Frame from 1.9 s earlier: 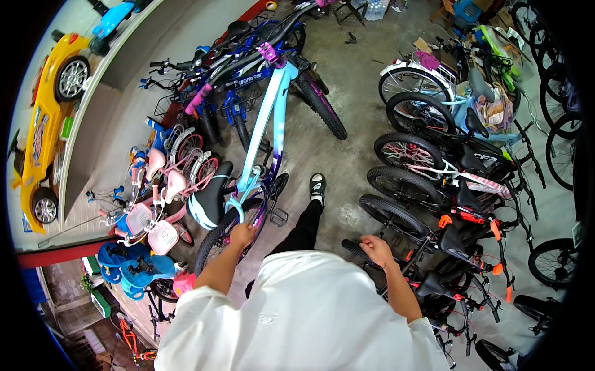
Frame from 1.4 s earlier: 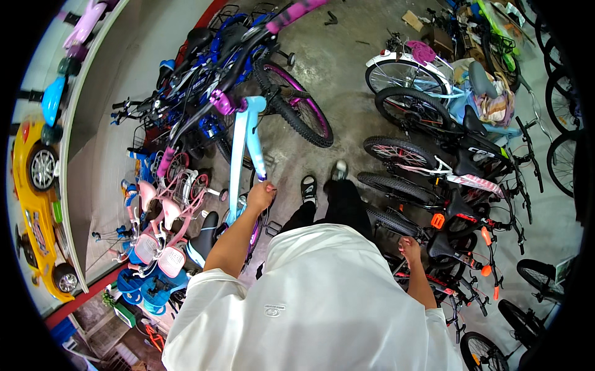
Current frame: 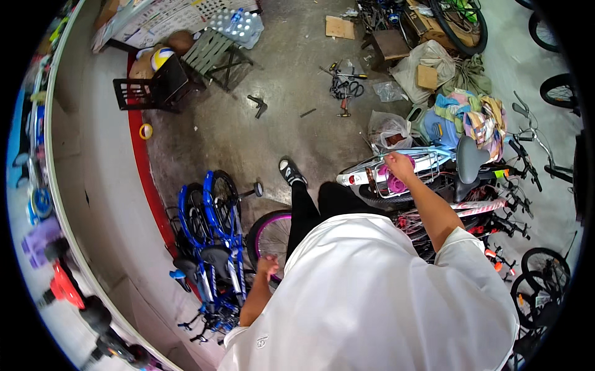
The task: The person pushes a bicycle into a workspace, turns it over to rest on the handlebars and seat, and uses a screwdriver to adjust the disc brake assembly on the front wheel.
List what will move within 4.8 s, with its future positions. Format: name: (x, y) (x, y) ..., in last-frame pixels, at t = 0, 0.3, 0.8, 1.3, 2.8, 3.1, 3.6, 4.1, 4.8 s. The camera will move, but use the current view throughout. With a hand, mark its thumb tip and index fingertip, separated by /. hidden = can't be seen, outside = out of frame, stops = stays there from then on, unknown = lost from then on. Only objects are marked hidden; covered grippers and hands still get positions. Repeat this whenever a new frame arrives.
black and yellow T-handle hex driver: (334, 68) (334, 68) (334, 68) (334, 68) (348, 127) (280, 191) (210, 196) (272, 249) (240, 247)
left hand: (272, 254)/(272, 256) (227, 164)/(229, 166) (263, 110)/(262, 113) (244, 104)/(244, 108) (271, 33)/(268, 35) (329, 29)/(325, 28) (323, 175)/(327, 171) (287, 249)/(290, 246) (386, 184)/(385, 178)
right hand: (384, 158)/(387, 159) (367, 155)/(368, 156) (360, 117)/(359, 121) (328, 78)/(329, 81) (338, 126)/(346, 130) (271, 187)/(278, 193) (209, 188)/(211, 193) (265, 240)/(270, 248) (238, 240)/(243, 242)

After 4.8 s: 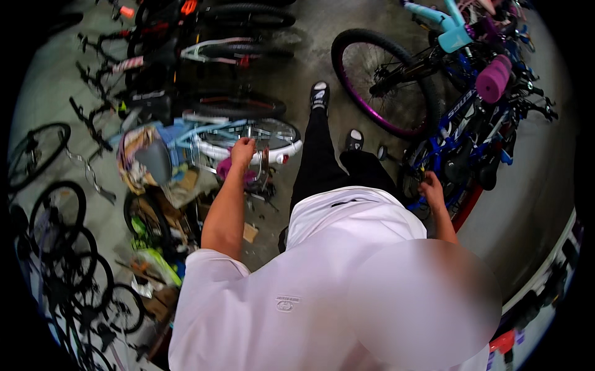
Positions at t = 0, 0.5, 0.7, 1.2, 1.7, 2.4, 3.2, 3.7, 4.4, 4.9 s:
light blue and purple mountain bike: (442, 32) (442, 32) (442, 32) (442, 32) (442, 32) (442, 32) (438, 3) outside outside outside
black and yellow T-handle hex driver: (425, 176) (420, 171) (403, 159) (399, 134) (386, 150) (388, 38) outside outside (484, 30) (477, 26)
left hand: (249, 141)/(249, 143) (315, 145)/(313, 144) (320, 151)/(317, 148) (357, 92)/(353, 88) (361, 24)/(359, 22) (382, 31)/(386, 34) outside unknown
right hand: (420, 183)/(420, 175) (417, 181)/(417, 170) (406, 171)/(405, 160) (392, 141)/(399, 135) (382, 144)/(385, 148) (395, 48)/(414, 51) (463, 77)/(482, 128) outside/(374, 5) outside outside

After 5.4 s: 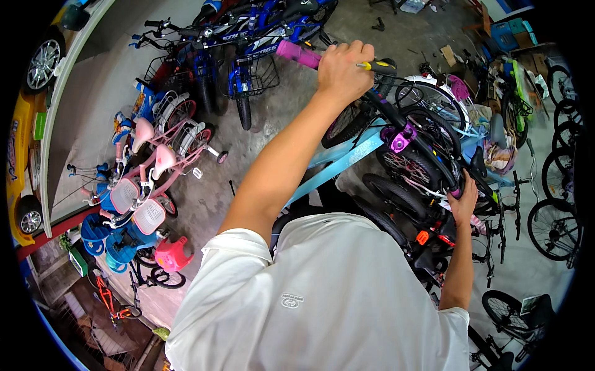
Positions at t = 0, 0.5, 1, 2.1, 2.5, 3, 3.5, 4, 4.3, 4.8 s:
light blue and purple mountain bike: (339, 162) (341, 165) (340, 165) (341, 163) (339, 164) (324, 148) (304, 147) (308, 150) (303, 136) (303, 136)
black and yellow T-handle hex driver: (377, 66) (384, 65) (391, 68) (396, 63) (396, 63) (338, 19) (321, 31) (380, 101) (373, 110) (405, 76)
left hand: (365, 66)/(363, 60) (377, 65)/(376, 59) (379, 66)/(376, 61) (383, 65)/(381, 58) (381, 63)/(379, 56) (343, 25)/(339, 18) (339, 29)/(341, 22) (386, 109)/(392, 103) (377, 116)/(387, 108) (379, 122)/(378, 106)
right hand: (452, 194)/(467, 169) (450, 196)/(467, 174) (449, 199)/(466, 176) (447, 195)/(468, 174) (448, 195)/(471, 174) (426, 194)/(451, 163) (397, 203)/(402, 167) (391, 208)/(387, 175) (418, 127)/(413, 107) (409, 85)/(402, 74)

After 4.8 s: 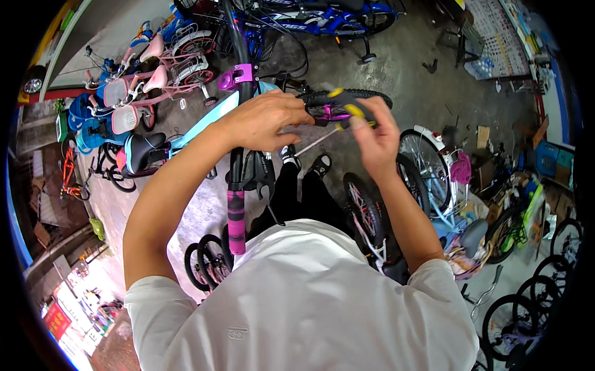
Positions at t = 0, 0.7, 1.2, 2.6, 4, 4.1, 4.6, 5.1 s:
light blue and purple mountain bike: (209, 125) (209, 125) (227, 113) (241, 120) (230, 131) (230, 132) (217, 144) (217, 144)
black and yellow T-handle hex driver: (351, 106) (420, 75) (441, 71) (400, 43) (410, 91) (409, 91) (373, 93) (348, 108)
left hand: (295, 142)/(307, 125) (297, 149)/(305, 129) (363, 107)/(355, 86) (369, 123)/(364, 120) (360, 155)/(360, 149) (361, 155)/(360, 150) (343, 118)/(338, 115) (325, 116)/(306, 118)
right hand: (351, 118)/(351, 102) (421, 77)/(417, 76) (443, 74)/(439, 76) (402, 46)/(399, 43) (409, 92)/(409, 92) (408, 93)/(408, 92) (372, 93)/(371, 92) (345, 108)/(346, 109)

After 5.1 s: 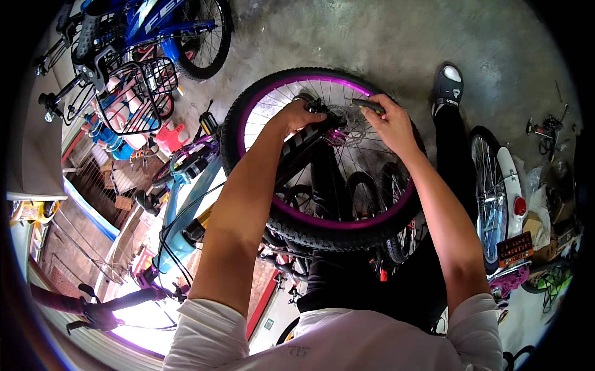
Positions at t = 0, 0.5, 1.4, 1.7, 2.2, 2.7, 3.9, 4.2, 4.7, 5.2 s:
black and yellow T-handle hex driver: (370, 106) (355, 83) (333, 96) (331, 101) (329, 98) stops
left hand: (329, 120)/(308, 107) (331, 131)/(310, 111) (322, 125)/(316, 117) (322, 127)/(316, 118) (327, 126)/(321, 116) stops
right hand: (363, 111)/(369, 105) (348, 84)/(349, 81) (329, 90)/(327, 89) (328, 97)/(333, 100) (321, 94)/(327, 92) (324, 94)/(336, 89) (328, 91)/(336, 86) (329, 91)/(335, 88) (329, 91)/(335, 87) (327, 82)/(329, 89)

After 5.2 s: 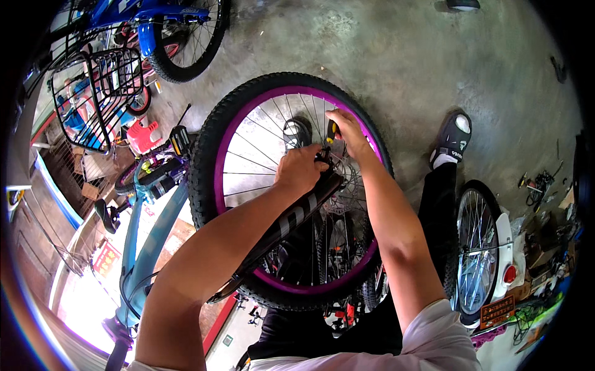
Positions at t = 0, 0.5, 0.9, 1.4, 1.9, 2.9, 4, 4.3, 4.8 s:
black and yellow T-handle hex driver: (332, 129) (342, 120) (333, 126) (332, 128) (335, 131) (333, 130) (364, 75) (330, 59) (334, 69)
left hand: (325, 166)/(317, 151) (323, 166)/(316, 151) (325, 166)/(318, 150) (324, 166)/(316, 151) (325, 165)/(316, 151) (325, 166)/(317, 152) (359, 92)/(358, 58) (333, 68)/(322, 47) (333, 80)/(328, 60)
right hand: (328, 112)/(328, 120) (343, 100)/(344, 106) (326, 110)/(335, 115) (325, 114)/(340, 116) (330, 122)/(342, 125) (333, 115)/(330, 120) (369, 74)/(366, 73) (332, 153)/(331, 148) (332, 152)/(332, 150)

